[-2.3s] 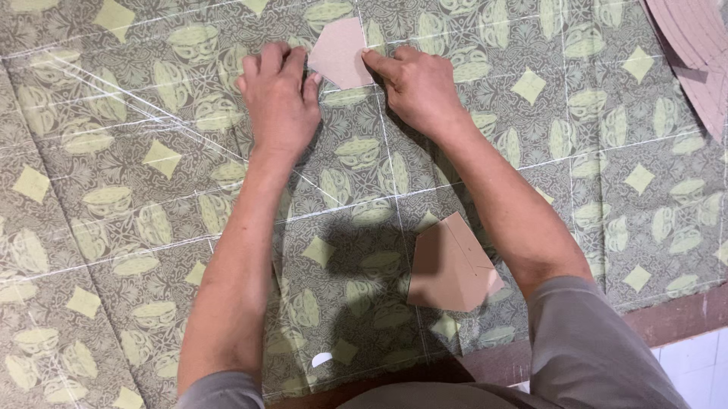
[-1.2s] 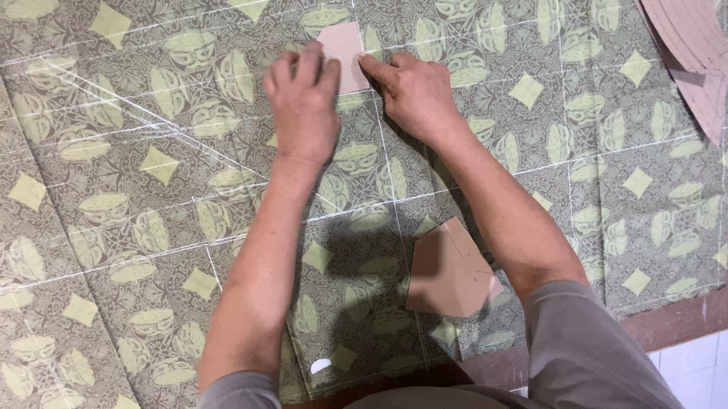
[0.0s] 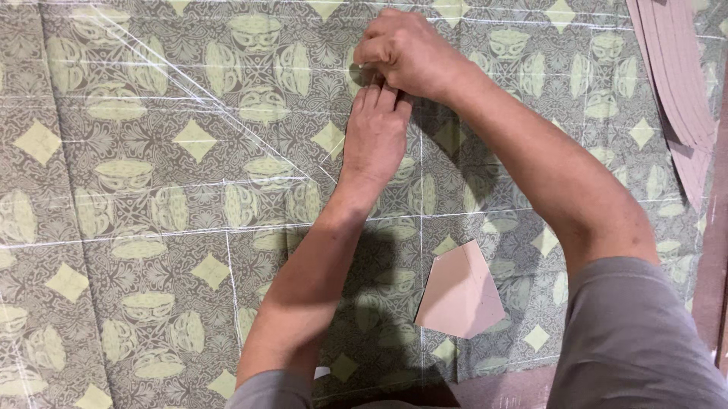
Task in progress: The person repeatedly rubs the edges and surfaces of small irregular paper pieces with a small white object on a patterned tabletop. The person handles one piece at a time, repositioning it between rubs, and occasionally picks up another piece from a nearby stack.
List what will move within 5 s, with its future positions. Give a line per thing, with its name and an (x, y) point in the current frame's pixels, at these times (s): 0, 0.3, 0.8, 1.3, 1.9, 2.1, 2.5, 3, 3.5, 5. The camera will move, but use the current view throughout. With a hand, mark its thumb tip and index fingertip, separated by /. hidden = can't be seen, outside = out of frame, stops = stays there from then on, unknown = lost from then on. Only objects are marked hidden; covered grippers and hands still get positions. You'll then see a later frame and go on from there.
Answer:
small pentagonal cardboard template: (381, 80) (379, 84) (393, 71) (394, 67) (396, 65) (402, 63) (410, 66) (395, 71) (396, 85) (400, 78)
white tailor's chalk: hidden hidden (381, 41) (390, 36) (443, 61) (465, 72) (398, 89) (368, 81) (400, 102) (490, 161)
left hand: (399, 117)/(405, 94) (401, 119)/(407, 95) (396, 112)/(404, 86) (400, 114)/(405, 88) (395, 111)/(404, 94) (392, 93)/(399, 85) (389, 73)/(397, 76) (427, 40)/(401, 63) (417, 48)/(396, 74) (394, 97)/(391, 52)
right hand: (372, 68)/(359, 59) (372, 74)/(356, 68) (405, 43)/(390, 39) (402, 36)/(393, 29) (465, 40)/(453, 40) (471, 70)/(472, 69) (402, 94)/(408, 90) (374, 83)/(373, 73) (406, 109)/(403, 106) (497, 167)/(498, 160)

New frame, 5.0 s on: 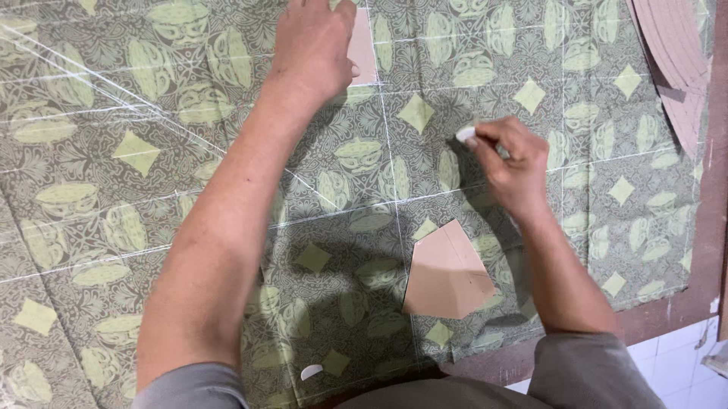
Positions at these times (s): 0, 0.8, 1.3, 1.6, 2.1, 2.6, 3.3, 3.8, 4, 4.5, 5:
small pentagonal cardboard template: (358, 48) (358, 46) outside (272, 23) (348, 73) (366, 47) (357, 51) stops
white tailor's chalk: (465, 134) (463, 183) (468, 179) (453, 168) (409, 88) (385, 48) (374, 50) (389, 61) (391, 64) (392, 67) (388, 71)
left hand: (355, 71)/(344, 18) (346, 39)/(355, 14) (241, 19)/outside (261, 35)/(237, 10) (343, 42)/(348, 20) (280, 1)/outside (325, 63)/(326, 48) (324, 63)/(326, 50) (324, 65)/(324, 50) (324, 62)/(322, 48) (307, 56)/(322, 52)
right hand: (473, 139)/(474, 132) (468, 188)/(470, 180) (471, 185)/(474, 170) (456, 173)/(460, 157) (409, 89)/(410, 89) (382, 46)/(391, 49) (376, 48)/(381, 47) (385, 62)/(389, 60) (387, 64)/(390, 61) (388, 69)/(392, 66) (385, 71)/(389, 69)

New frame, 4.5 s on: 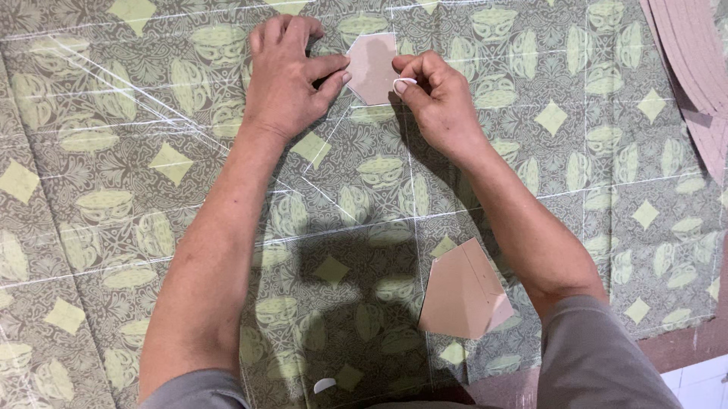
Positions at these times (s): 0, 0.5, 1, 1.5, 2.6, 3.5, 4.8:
small pentagonal cardboard template: (373, 68) (369, 70) (368, 74) (367, 56) (381, 57) (358, 71) (310, 7)
white tailor's chalk: (404, 83) (401, 87) (385, 80) (342, 84) (447, 190) (450, 208) (359, 9)
left hand: (341, 79)/(339, 66) (325, 73)/(339, 70) (338, 73)/(355, 56) (342, 74)/(350, 57) (364, 28)/(362, 20) (352, 85)/(338, 36) (294, 19)/(297, 25)
right hand: (401, 85)/(404, 82) (397, 87)/(401, 85) (387, 82)/(389, 79) (344, 85)/(351, 78) (452, 191)/(456, 180) (457, 202)/(455, 194) (360, 7)/outside

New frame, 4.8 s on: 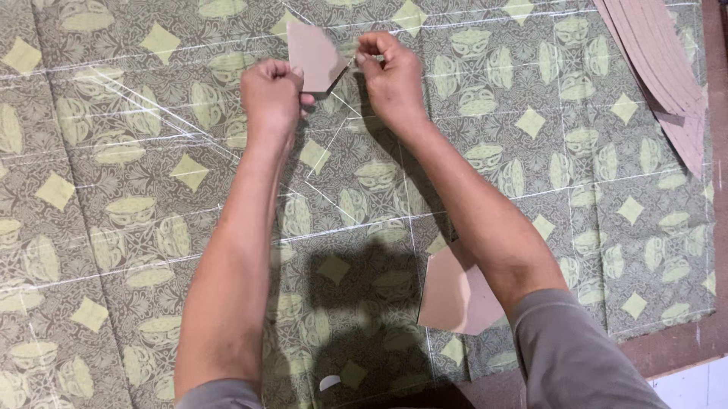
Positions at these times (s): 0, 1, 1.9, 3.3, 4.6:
white tailor's chalk: (357, 58) hidden hidden (327, 28) (355, 65)
left hand: (300, 70)/(303, 75) (306, 74)/(295, 77) (316, 85)/(311, 62) (312, 82)/(308, 58) (308, 82)/(314, 61)
right hand: (358, 56)/(357, 47) (355, 96)/(339, 77) (389, 74)/(381, 61) (329, 29)/(332, 22) (365, 69)/(357, 60)

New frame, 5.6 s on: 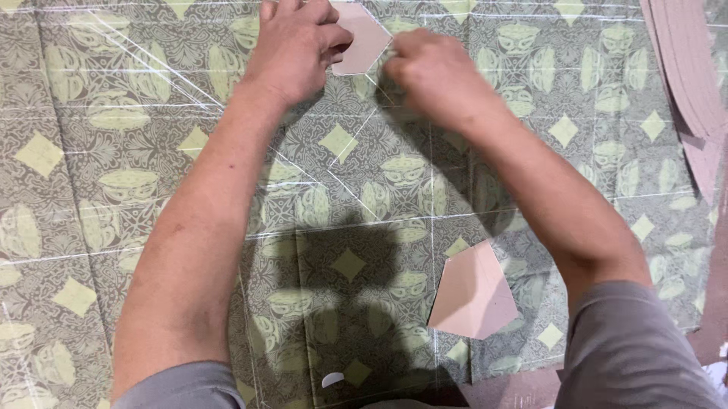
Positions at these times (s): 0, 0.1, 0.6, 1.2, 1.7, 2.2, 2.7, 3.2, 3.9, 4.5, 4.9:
small pentagonal cardboard template: (359, 39) (360, 39) (355, 32) (341, 42) hidden hidden hidden (379, 54) (288, 36) (302, 42) (304, 39)
white tailor's chalk: hidden hidden (401, 36) (335, 9) (337, 52) (339, 68) (446, 14) (509, 150) (367, 90) hidden hidden
left hand: (331, 54)/(347, 42) (333, 55)/(344, 47) (368, 77)/(364, 67) (397, 90)/(371, 44) (402, 91)/(384, 49) (403, 93)/(375, 53) (366, 46)/(371, 26) (369, 18)/(373, 8) (280, 48)/(253, 27) (295, 55)/(265, 40) (301, 59)/(264, 47)
right hand: (405, 89)/(398, 74) (434, 78)/(426, 67) (411, 41)/(410, 33) outside (345, 33)/(338, 35) (341, 56)/(332, 49) (456, 13)/(451, 9) (517, 134)/(512, 129) (370, 97)/(364, 85) (355, 88)/(330, 61) (356, 86)/(333, 60)

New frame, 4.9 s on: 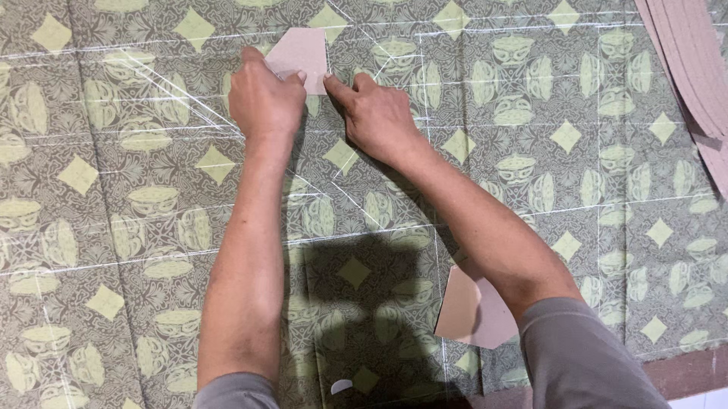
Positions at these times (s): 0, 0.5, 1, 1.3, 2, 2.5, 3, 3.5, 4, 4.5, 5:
small pentagonal cardboard template: (300, 59) (303, 60) (303, 60) (304, 58) (305, 60) (292, 53) (284, 61) (283, 60) (295, 48) (309, 54) (316, 42)
white tailor's chalk: hidden hidden hidden hidden hidden (347, 20) (262, 49) (280, 21) outside (369, 61) (292, 73)
left hand: (299, 78)/(264, 68) (305, 75)/(267, 61) (304, 77)/(269, 65) (299, 76)/(283, 48) (297, 80)/(295, 61) (312, 89)/(298, 61) (319, 91)/(303, 63) (319, 90)/(303, 60) (316, 89)/(302, 61) (299, 71)/(303, 69) (287, 71)/(298, 65)
right hand: (351, 100)/(329, 76) (352, 102)/(332, 75) (353, 101)/(331, 74) (353, 102)/(329, 72) (341, 101)/(327, 77) (344, 25)/(336, 7) (267, 48)/(268, 43) (277, 50)/(275, 46) outside (373, 65)/(371, 63) (295, 75)/(300, 72)

